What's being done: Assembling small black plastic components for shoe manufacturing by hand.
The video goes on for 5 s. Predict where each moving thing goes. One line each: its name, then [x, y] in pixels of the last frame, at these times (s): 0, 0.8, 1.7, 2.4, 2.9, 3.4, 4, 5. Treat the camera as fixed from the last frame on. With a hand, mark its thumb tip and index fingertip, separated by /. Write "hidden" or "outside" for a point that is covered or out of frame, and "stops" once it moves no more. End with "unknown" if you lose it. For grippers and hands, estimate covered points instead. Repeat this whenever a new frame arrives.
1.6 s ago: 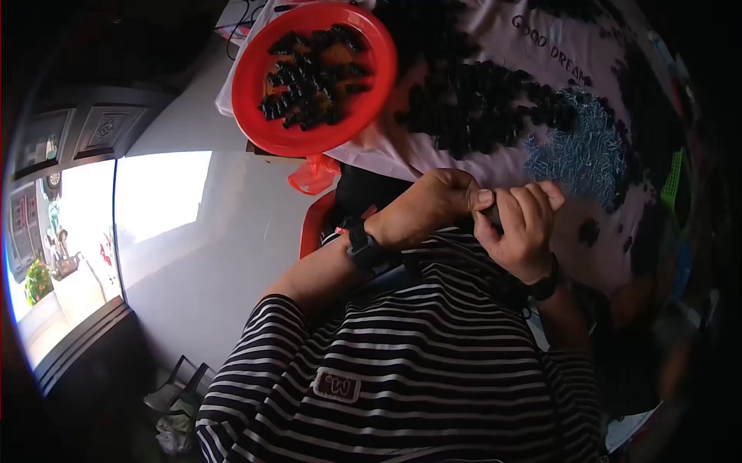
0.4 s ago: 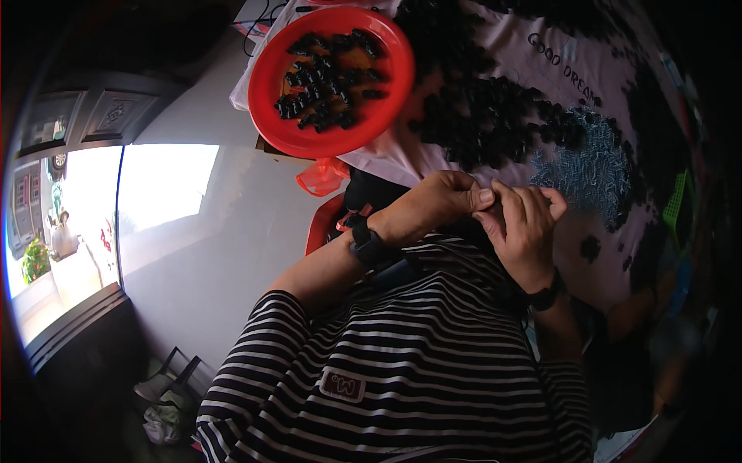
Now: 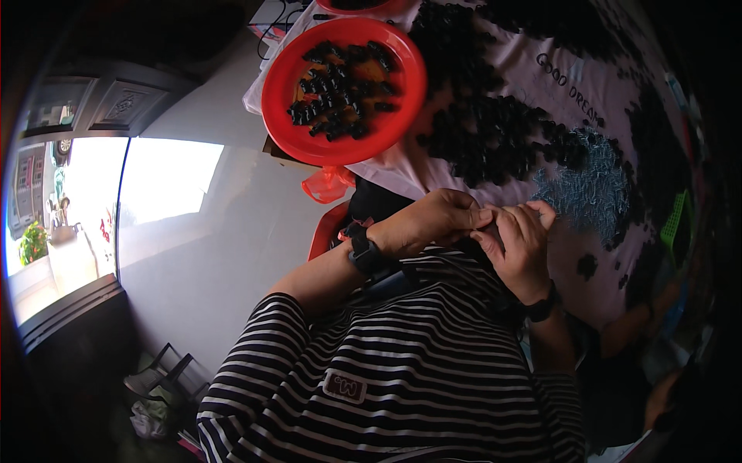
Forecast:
black plastic link assembly: [488, 225] hidden [391, 87] stops
left hand: [489, 213]/[485, 226] [393, 86]/[392, 61] [445, 168]/[449, 141] [446, 177]/[452, 158] [449, 159]/[454, 139] [445, 149]/[453, 134] [446, 151]/[449, 136] [448, 147]/[445, 135]
right hand: [477, 229]/[492, 216] [499, 196]/[499, 178] [465, 121]/[468, 116] [460, 126]/[468, 120] [482, 115]/[485, 114] [501, 194]/[506, 192] [505, 189]/[508, 183] [482, 133]/[476, 126]

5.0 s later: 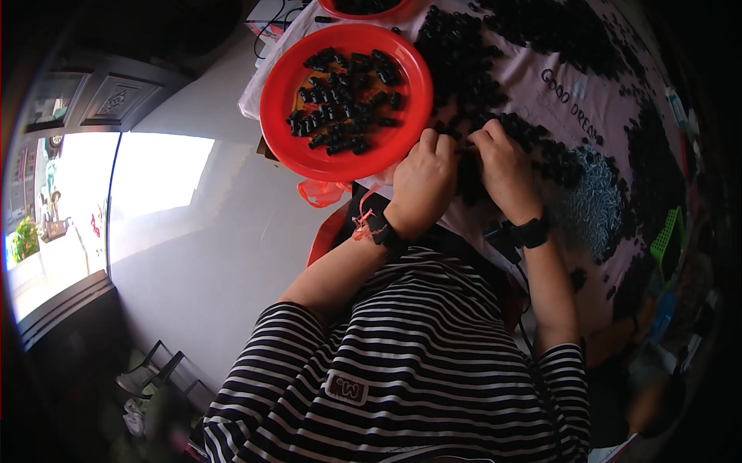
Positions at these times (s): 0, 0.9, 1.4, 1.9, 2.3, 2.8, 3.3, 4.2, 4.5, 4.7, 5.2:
left hand: [448, 161]/[446, 149] [467, 215]/[477, 203] [452, 189]/[459, 172] [456, 175]/[458, 159] [469, 160]/[469, 147] [476, 171]/[484, 158] [493, 174]/[492, 163] [467, 268]/[470, 253] [463, 267]/[468, 252] [465, 266]/[470, 252] [475, 269]/[484, 256]
right hand: [483, 148]/[477, 141] [487, 165]/[486, 153] [484, 159]/[482, 157] [504, 183]/[504, 178] [506, 209]/[506, 203] [511, 209]/[511, 200] [539, 222]/[539, 214] [539, 240]/[541, 235] [542, 240]/[545, 238] [529, 238]/[534, 241] [524, 254]/[529, 245]

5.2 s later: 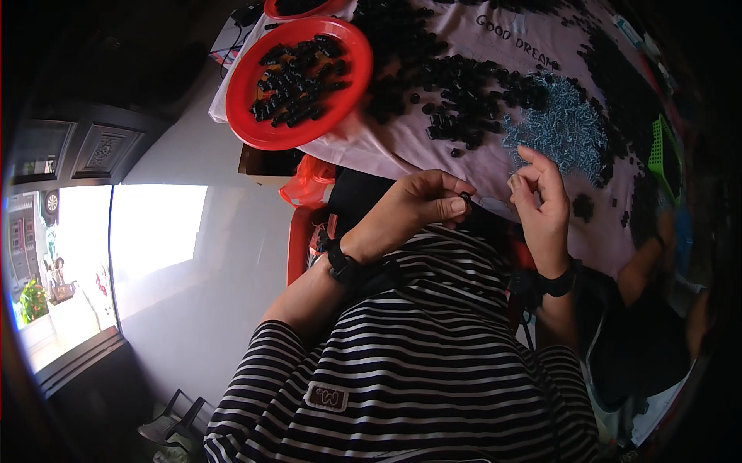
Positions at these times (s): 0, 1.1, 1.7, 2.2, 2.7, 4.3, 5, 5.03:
small black plastic component: [465, 203] [459, 186] [461, 191] [463, 188] [461, 189] [466, 215] [473, 212] [473, 212]
left hand: [462, 202]/[471, 192] [457, 192]/[460, 182] [458, 198]/[462, 188] [458, 193]/[465, 185] [459, 195]/[461, 188] [464, 203]/[458, 219] [470, 193]/[470, 202] [470, 194]/[470, 205]
right hand: [512, 179]/[513, 166] [472, 193]/[462, 169] [457, 158]/[456, 148] [478, 181]/[474, 164] [471, 186]/[464, 171] [458, 219]/[473, 216] [468, 213]/[476, 194] [467, 212]/[477, 194]

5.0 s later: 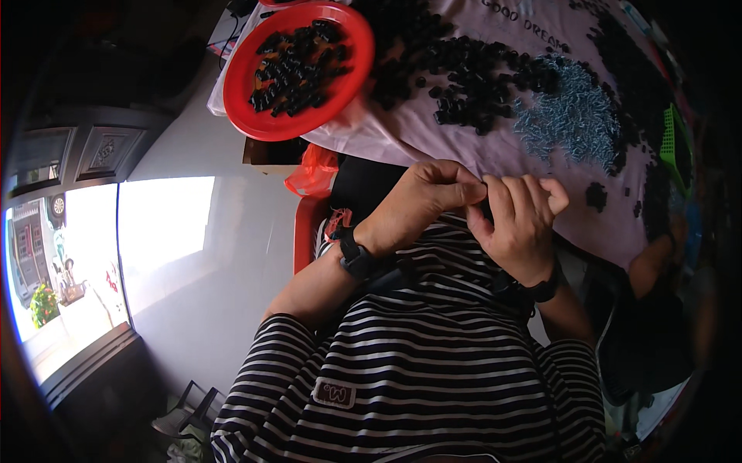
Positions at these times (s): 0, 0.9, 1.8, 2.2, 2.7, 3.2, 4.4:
left hand: [481, 183]/[481, 193] [469, 172]/[475, 176] [486, 122]/[482, 113] [475, 122]/[477, 118] [473, 130]/[471, 122] [464, 177]/[470, 178] [463, 176]/[475, 180]
right hand: [478, 201]/[489, 182] [527, 152]/[526, 140] [527, 143]/[527, 135] [529, 147]/[531, 142] [509, 160]/[512, 154] [520, 133]/[524, 124] [536, 144]/[529, 123]

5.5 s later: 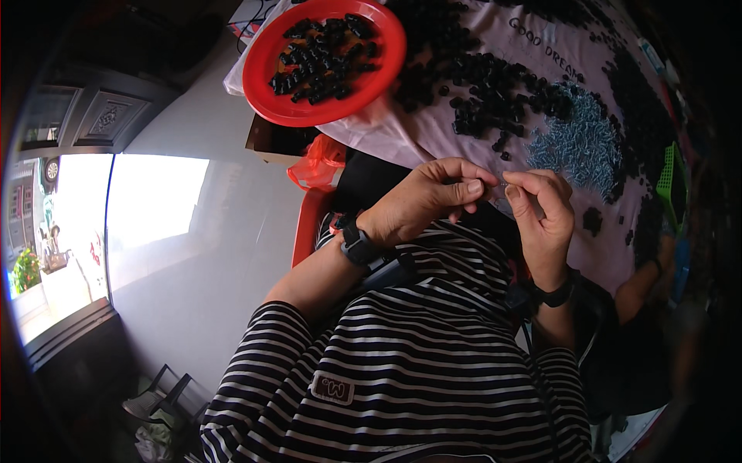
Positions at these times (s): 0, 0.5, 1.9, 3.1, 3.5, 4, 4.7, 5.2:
small black plastic component: [487, 189] [490, 193] [485, 184] [485, 189] [488, 188] [488, 191] [488, 212] [489, 215]
small black plastic cap: [506, 156] [506, 156] [507, 156] hidden [493, 186] [491, 186] hidden hidden
left hand: [480, 182]/[491, 181] [485, 192]/[486, 185] [482, 190]/[482, 182] [484, 199]/[477, 191] [480, 194]/[478, 189] [482, 197]/[480, 192] [485, 197]/[484, 201] [488, 197]/[486, 215]
right hand: [510, 186]/[510, 175] [502, 192]/[501, 181] [511, 173]/[512, 167] [497, 185]/[498, 180] [498, 195]/[495, 178] [494, 193]/[496, 179] [484, 210]/[493, 192] [482, 213]/[494, 208]

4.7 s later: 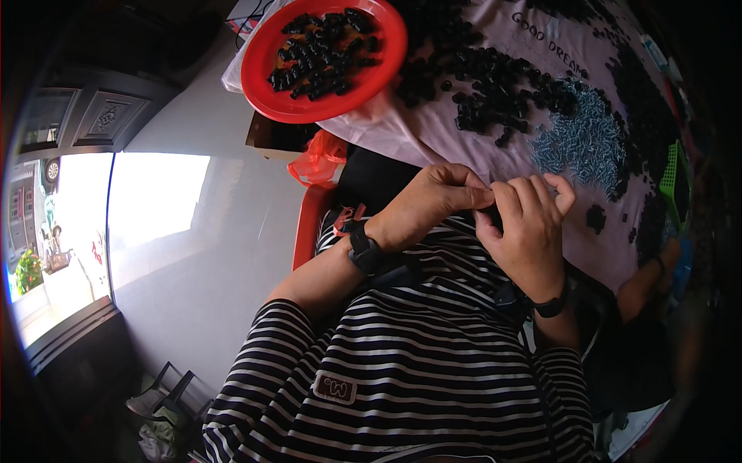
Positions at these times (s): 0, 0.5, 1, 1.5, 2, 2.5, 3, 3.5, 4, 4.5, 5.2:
small black plastic component: hidden hidden hidden [486, 175] [486, 174] [456, 120] hidden hidden hidden hidden hidden
left hand: [488, 195]/[488, 198] [491, 195]/[489, 213] [488, 181]/[491, 188] [485, 158]/[498, 180] [482, 149]/[495, 183] [448, 109]/[454, 112] [425, 85]/[428, 57] [455, 132]/[464, 116] [450, 116]/[454, 103] [463, 124]/[459, 110] [503, 164]/[506, 160]
right hand: [487, 208]/[496, 190] [485, 210]/[497, 206] [537, 154]/[538, 148] [534, 146]/[536, 145] [538, 142]/[542, 141] [549, 140]/[549, 130] [547, 148]/[551, 146] [541, 153]/[543, 148] [539, 151]/[541, 147] [543, 151]/[544, 146] [518, 158]/[518, 147]

